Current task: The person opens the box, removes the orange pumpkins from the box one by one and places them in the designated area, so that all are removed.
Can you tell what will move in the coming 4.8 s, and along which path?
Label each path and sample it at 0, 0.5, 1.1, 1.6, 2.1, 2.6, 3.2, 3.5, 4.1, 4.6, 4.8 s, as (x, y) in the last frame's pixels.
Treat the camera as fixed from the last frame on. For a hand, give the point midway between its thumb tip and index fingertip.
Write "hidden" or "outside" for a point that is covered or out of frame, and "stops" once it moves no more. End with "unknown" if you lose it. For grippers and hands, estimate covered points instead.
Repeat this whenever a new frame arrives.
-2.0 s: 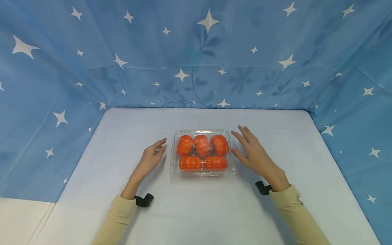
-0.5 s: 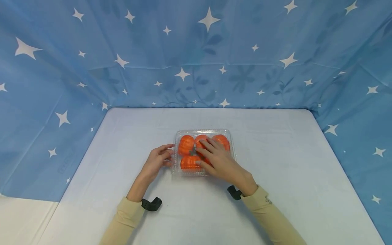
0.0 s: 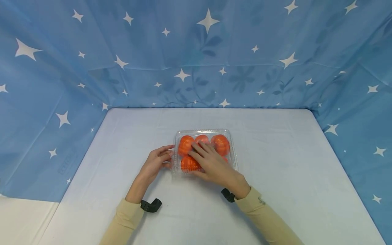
right hand: (193, 163) (187, 166) (185, 166) (186, 165) (187, 165) (188, 166) (195, 169) (200, 167) (208, 168) (215, 169) (221, 168)

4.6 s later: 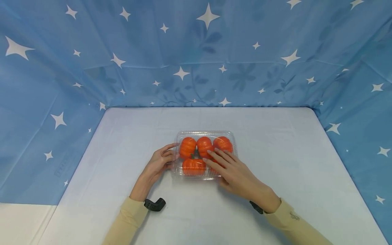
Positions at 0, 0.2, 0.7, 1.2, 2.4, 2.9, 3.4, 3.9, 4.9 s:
clear plastic clamshell box: (206, 156) (206, 155) (206, 155) (205, 155) (204, 146) (202, 145) (200, 148) (199, 151) (199, 154)
right hand: (215, 170) (222, 169) (232, 162) (235, 159) (235, 123) (232, 124) (230, 128) (229, 132) (227, 149)

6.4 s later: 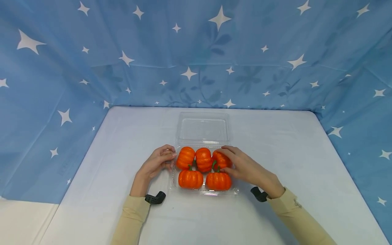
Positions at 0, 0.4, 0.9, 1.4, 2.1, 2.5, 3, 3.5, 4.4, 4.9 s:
small orange pumpkin: (222, 159) (221, 159) (223, 160) (223, 160) (226, 157) (227, 155) (227, 137) (225, 132) (239, 130) (251, 130)
right hand: (222, 162) (223, 161) (225, 159) (225, 162) (230, 158) (233, 155) (235, 137) (233, 131) (247, 129) (257, 130)

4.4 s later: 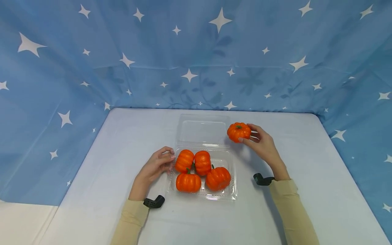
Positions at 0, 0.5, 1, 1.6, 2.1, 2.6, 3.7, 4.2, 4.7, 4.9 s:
small orange pumpkin: (239, 133) (251, 133) (251, 136) stops
right hand: (248, 132) (258, 132) (259, 135) (258, 138) (257, 138) (257, 135) (246, 136) (239, 138) (233, 141) (230, 144)

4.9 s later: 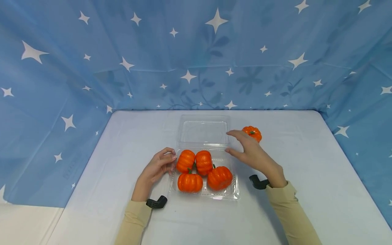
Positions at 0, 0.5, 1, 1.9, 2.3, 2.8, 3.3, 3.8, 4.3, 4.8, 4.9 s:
small orange pumpkin: (220, 178) (220, 178) (220, 178) (216, 184) (214, 185) (215, 184) (219, 178) (222, 168) (226, 159) (233, 151) (235, 150)
right hand: (230, 143) (223, 158) (220, 169) (216, 186) (216, 188) (217, 186) (220, 180) (224, 170) (228, 162) (235, 154) (237, 152)

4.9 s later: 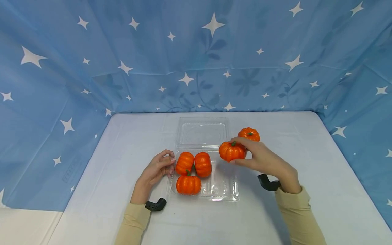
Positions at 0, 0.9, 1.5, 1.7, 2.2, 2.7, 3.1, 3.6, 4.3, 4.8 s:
small orange pumpkin: (233, 151) (247, 139) (257, 135) (261, 135) (269, 133) (274, 132) (277, 134) (277, 137) (271, 140) (271, 141)
right hand: (235, 154) (249, 141) (260, 135) (263, 134) (272, 134) (278, 134) (281, 135) (282, 138) (275, 141) (274, 142)

